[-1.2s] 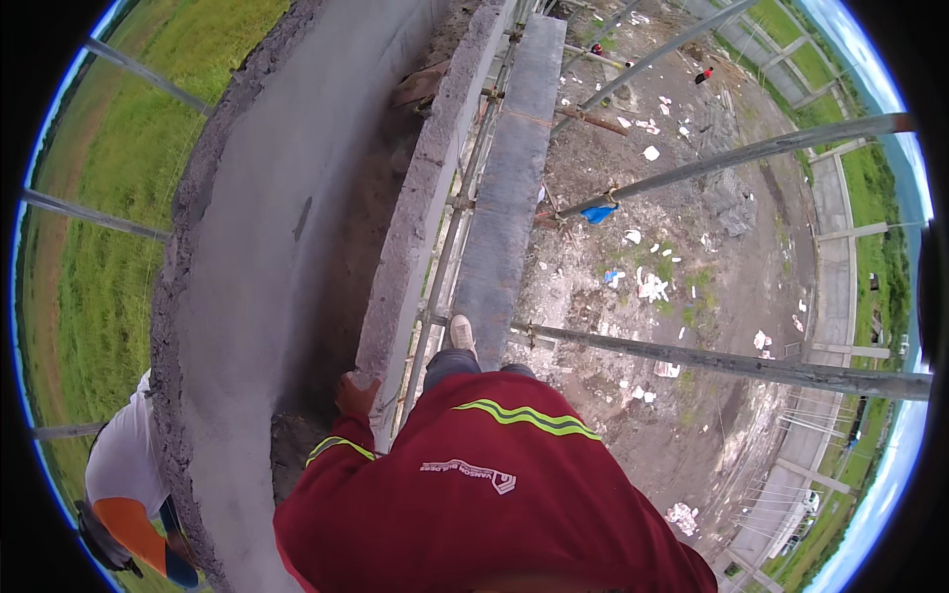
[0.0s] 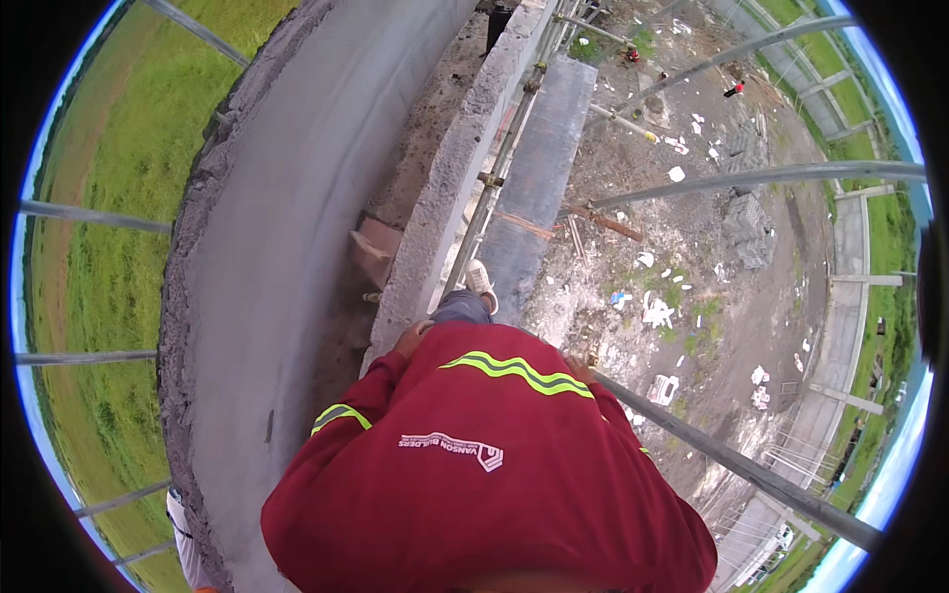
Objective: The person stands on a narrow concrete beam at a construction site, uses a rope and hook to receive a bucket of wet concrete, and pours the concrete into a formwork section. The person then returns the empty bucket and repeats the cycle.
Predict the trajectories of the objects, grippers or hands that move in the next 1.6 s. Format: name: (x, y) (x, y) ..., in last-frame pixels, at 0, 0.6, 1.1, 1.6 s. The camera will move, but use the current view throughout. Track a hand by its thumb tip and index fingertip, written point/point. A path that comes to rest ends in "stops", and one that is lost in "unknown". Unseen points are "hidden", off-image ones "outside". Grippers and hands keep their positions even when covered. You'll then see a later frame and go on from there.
black bucket: (498, 25) (498, 25) (497, 30) (497, 44)
left hand: (435, 331)/(431, 320) (451, 208)/(430, 188) (468, 213)/(433, 202) (507, 207)/(509, 233)
right hand: (565, 359)/(567, 354) (562, 112)/(560, 114) (502, 18)/(508, 12) (490, 28)/(495, 17)

